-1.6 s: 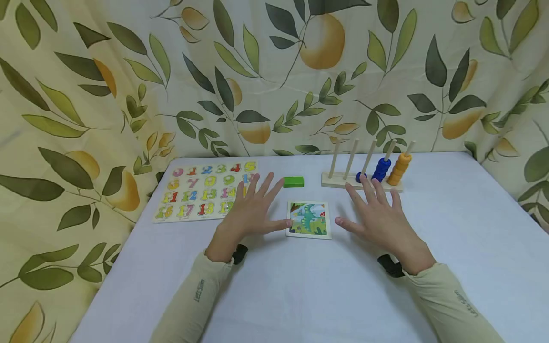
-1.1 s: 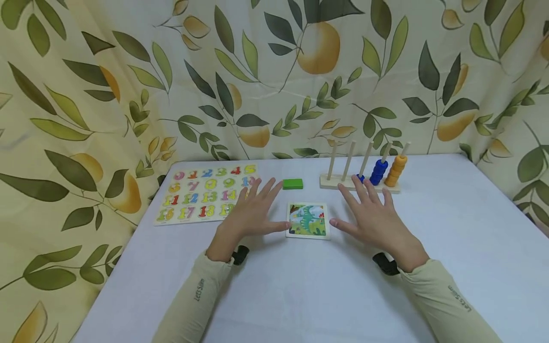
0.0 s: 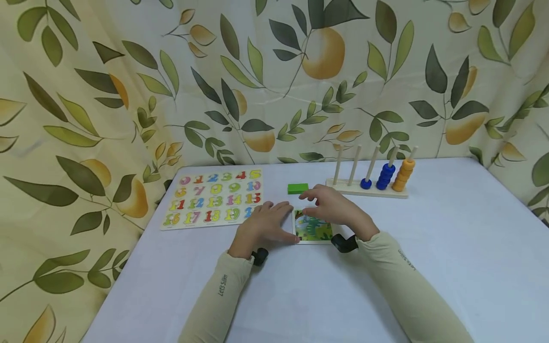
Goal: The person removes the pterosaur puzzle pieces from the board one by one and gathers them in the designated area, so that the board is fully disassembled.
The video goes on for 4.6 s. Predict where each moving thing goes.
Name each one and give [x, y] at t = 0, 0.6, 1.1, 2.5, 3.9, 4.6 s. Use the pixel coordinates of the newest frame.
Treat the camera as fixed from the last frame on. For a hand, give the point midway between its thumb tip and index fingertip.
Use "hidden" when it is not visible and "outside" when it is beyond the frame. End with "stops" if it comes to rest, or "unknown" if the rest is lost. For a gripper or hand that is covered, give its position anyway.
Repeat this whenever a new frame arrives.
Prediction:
puzzle corner piece with brown and green foliage: [300, 213] [301, 214] [301, 213] [301, 213] [345, 207] [345, 208]
right hand: [311, 206] [307, 218] [308, 219] [313, 210] [357, 203] [356, 203]

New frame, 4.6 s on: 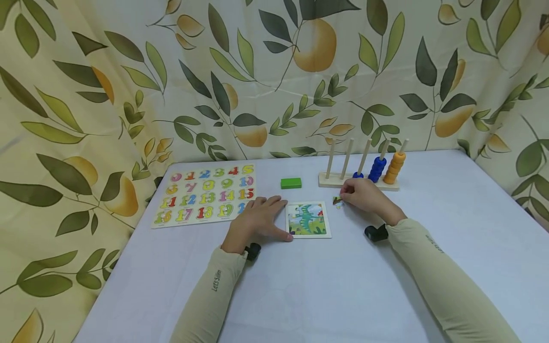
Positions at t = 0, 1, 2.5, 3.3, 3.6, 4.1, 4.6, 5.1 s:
puzzle edge piece with teal pterosaur head: [305, 210] [305, 210] [306, 208] [308, 207] [313, 205] [331, 199] [346, 197] [356, 200]
right hand: [349, 196] [315, 204] [310, 209] [319, 201] [327, 199] [344, 194] [360, 191] [370, 195]

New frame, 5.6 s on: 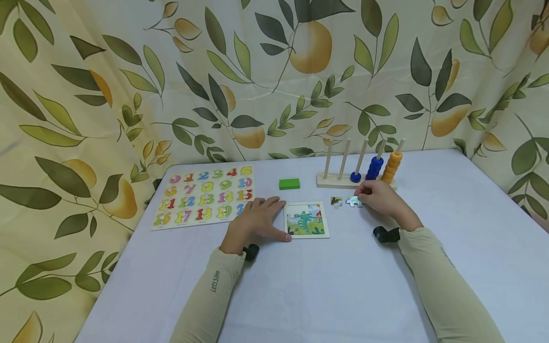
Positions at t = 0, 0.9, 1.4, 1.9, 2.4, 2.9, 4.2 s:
right hand: [366, 196] [355, 192] [332, 202] [320, 212] [319, 214] [320, 209] [332, 199]

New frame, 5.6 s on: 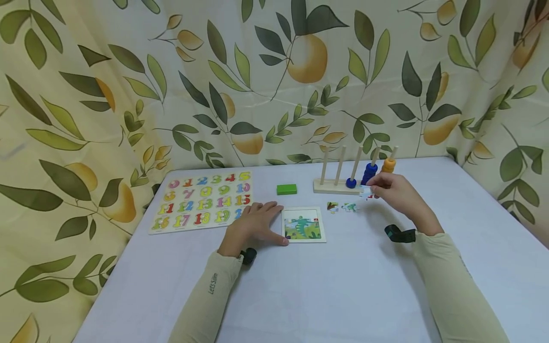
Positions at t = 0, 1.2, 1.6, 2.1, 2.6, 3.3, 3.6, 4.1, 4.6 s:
pale blue puzzle corner piece with red spot: [366, 192] [367, 206] stops
right hand: [378, 187] [381, 201] [381, 202] [381, 198] [363, 191] [324, 201] [312, 205] [302, 217] [301, 224]

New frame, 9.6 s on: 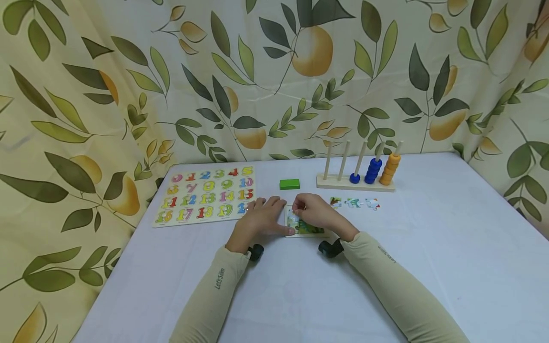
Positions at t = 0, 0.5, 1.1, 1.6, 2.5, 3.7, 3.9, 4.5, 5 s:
puzzle edge piece with teal wing tip: [293, 216] [293, 215] [293, 211] [295, 206] [332, 201] [335, 211] [336, 212] hidden hidden
right hand: [305, 212] [305, 212] [302, 209] [306, 205] [342, 197] [346, 208] [343, 205] [317, 208] [315, 218]

